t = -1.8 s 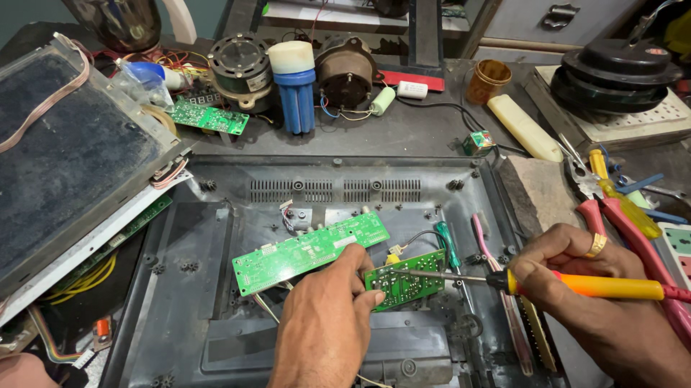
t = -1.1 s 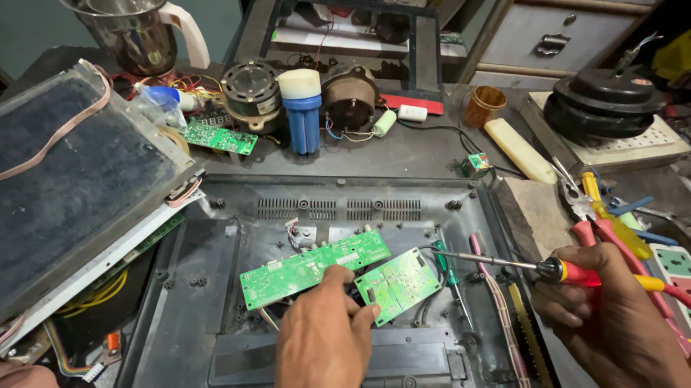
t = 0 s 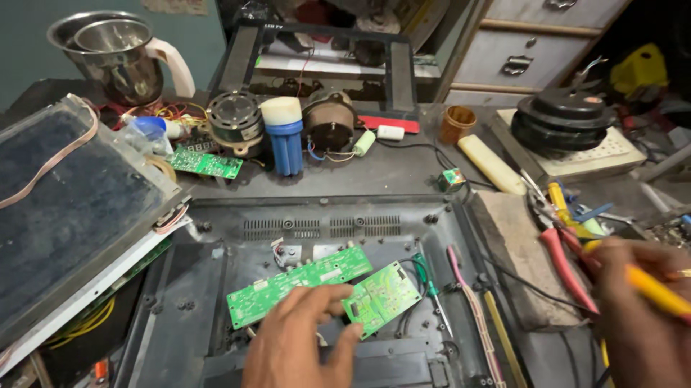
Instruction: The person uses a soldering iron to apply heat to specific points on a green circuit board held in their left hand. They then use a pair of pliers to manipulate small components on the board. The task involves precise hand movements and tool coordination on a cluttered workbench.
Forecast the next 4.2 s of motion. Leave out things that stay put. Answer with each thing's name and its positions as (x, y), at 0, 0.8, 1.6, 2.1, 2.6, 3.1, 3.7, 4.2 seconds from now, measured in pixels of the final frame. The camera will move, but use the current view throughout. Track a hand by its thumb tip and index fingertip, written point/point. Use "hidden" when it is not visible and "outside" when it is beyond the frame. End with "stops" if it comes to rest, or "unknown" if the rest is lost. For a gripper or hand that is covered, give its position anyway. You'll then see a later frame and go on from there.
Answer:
yellow-handled soldering iron: (637, 279) (572, 300) (540, 289) (532, 295) (518, 296) (514, 297) (524, 299) (527, 299)
left hand: (356, 335)/(348, 292) (361, 348)/(320, 284) (366, 336)/(329, 294) (359, 327)/(344, 302) (360, 327)/(345, 304) (360, 329)/(346, 305) (362, 332)/(351, 307) (360, 335)/(354, 311)
right hand: (606, 249)/(602, 257) (545, 285)/(554, 278) (509, 273)/(508, 274) (494, 286)/(500, 292) (475, 287)/(484, 293) (473, 290)/(482, 294) (485, 295)/(494, 296) (492, 293)/(498, 290)

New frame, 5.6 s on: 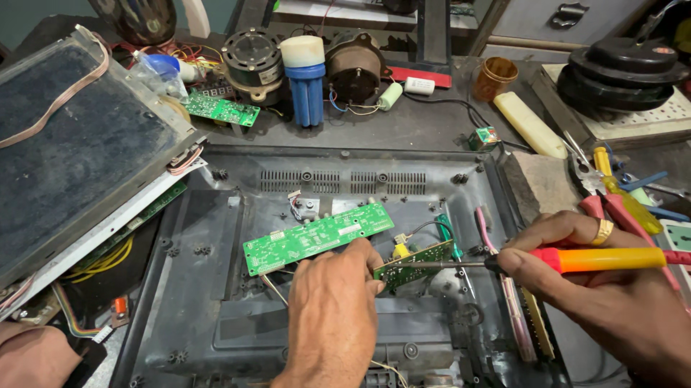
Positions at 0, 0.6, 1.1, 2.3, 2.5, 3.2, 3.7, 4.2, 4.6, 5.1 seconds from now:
yellow-handled soldering iron: (553, 260) (535, 221) (532, 209) (539, 200) (535, 202) (534, 202) (533, 202) (521, 209) (552, 193) (528, 196)
small green circuit board with yellow transformer: (413, 266) (413, 263) (413, 257) (415, 257) (414, 255) (415, 256) (415, 257) (416, 258) (411, 254) (405, 248)
left hand: (377, 283)/(376, 264) (379, 279)/(376, 260) (380, 276)/(372, 254) (388, 274)/(375, 255) (388, 274)/(375, 255) (388, 274)/(375, 257) (389, 275)/(376, 257) (385, 278)/(374, 258) (381, 270)/(372, 251) (371, 256)/(361, 246)
right hand: (515, 264)/(525, 256) (496, 231)/(506, 229) (491, 214)/(502, 222) (500, 201)/(506, 214) (495, 205)/(504, 216) (493, 207)/(502, 217) (493, 209)/(502, 216) (494, 220)/(497, 218) (527, 196)/(516, 196) (504, 198)/(494, 202)

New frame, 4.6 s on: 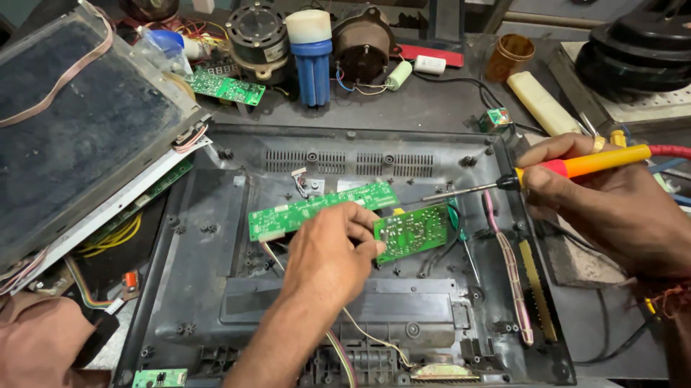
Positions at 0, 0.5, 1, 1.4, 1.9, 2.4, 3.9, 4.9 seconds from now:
yellow-handled soldering iron: (558, 169) (533, 172) (534, 172) (532, 173) (531, 177) (534, 181) (538, 173) (620, 236)
left hand: (381, 248)/(372, 229) (371, 234)/(361, 224) (362, 233)/(363, 222) (367, 232)/(364, 225) stops
right hand: (531, 173)/(520, 173) (508, 175)/(498, 180) (505, 175)/(495, 180) (505, 177)/(494, 182) (499, 179)/(494, 183) (500, 182)/(497, 188) (518, 175)/(509, 182) (588, 227)/(603, 208)

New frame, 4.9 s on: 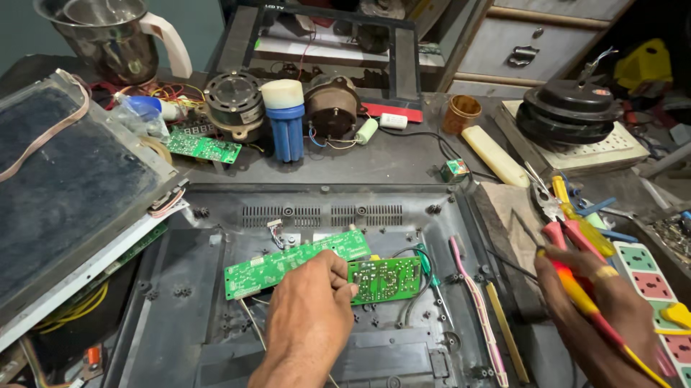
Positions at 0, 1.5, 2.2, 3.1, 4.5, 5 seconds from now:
yellow-handled soldering iron: (568, 281) (532, 259) (521, 261) (515, 259) (537, 257) (539, 258)
left hand: (349, 290)/(343, 279) (349, 288)/(345, 283) (352, 289)/(345, 281) (353, 291)/(347, 290) (348, 291)/(354, 278) (343, 299)/(356, 273)
right hand: (541, 274)/(551, 256) (501, 277)/(479, 250) (486, 253)/(487, 259) (482, 251)/(481, 258) (510, 257)/(509, 253) (506, 257)/(513, 254)

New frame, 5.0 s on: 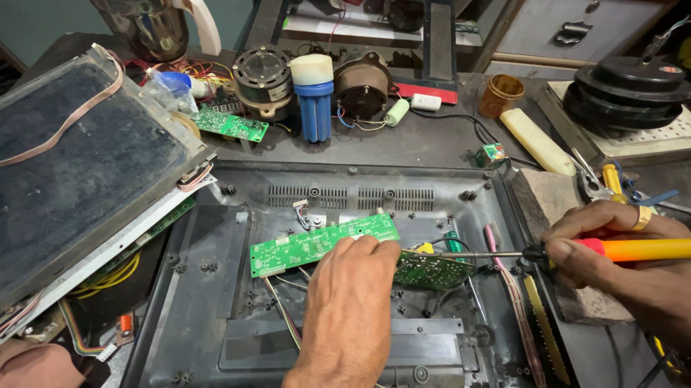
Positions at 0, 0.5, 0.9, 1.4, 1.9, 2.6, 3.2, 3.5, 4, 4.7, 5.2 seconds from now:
yellow-handled soldering iron: (592, 249) (593, 255) (589, 261) (586, 265) (576, 260) (552, 259) (545, 258) stops
small green circuit board with yellow transformer: (432, 271) (431, 271) (430, 271) (430, 272) (426, 272) (415, 273) stops
left hand: (375, 281)/(389, 254) (371, 284)/(387, 260) (372, 284)/(386, 258) (373, 283)/(386, 253) (367, 282)/(379, 259) (374, 282)/(372, 269) (380, 282)/(371, 276) (381, 283)/(372, 278) (383, 285)/(370, 283) stops
right hand: (552, 247)/(560, 244) (552, 262)/(557, 251) (552, 269)/(552, 253) (549, 274)/(543, 258) (543, 267)/(545, 250) (520, 261)/(520, 251) (512, 251)/(509, 247) (513, 252)/(508, 250) (512, 255)/(510, 255) (516, 252)/(516, 253) (514, 258)/(512, 256)

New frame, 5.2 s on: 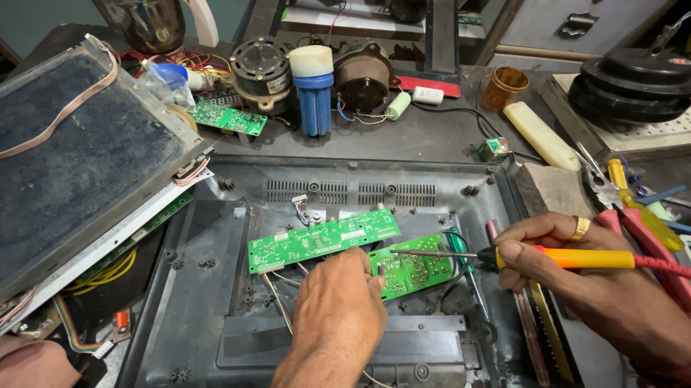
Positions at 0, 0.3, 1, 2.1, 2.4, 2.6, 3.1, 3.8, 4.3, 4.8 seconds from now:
yellow-handled soldering iron: (546, 257) (548, 258) (562, 253) (565, 255) (558, 257) (553, 256) (558, 255) stops
left hand: (381, 283)/(365, 280) (382, 282)/(367, 275) (368, 278)/(369, 266) (375, 277)/(374, 266) (362, 280)/(363, 263) (357, 285)/(363, 259) (359, 282)/(365, 255) (357, 294)/(365, 259) stops
right hand: (515, 253)/(513, 251) (519, 253)/(515, 252) (538, 250)/(531, 244) (533, 254)/(536, 250) (524, 257)/(527, 251) (520, 256)/(520, 249) (527, 256)/(526, 248) stops

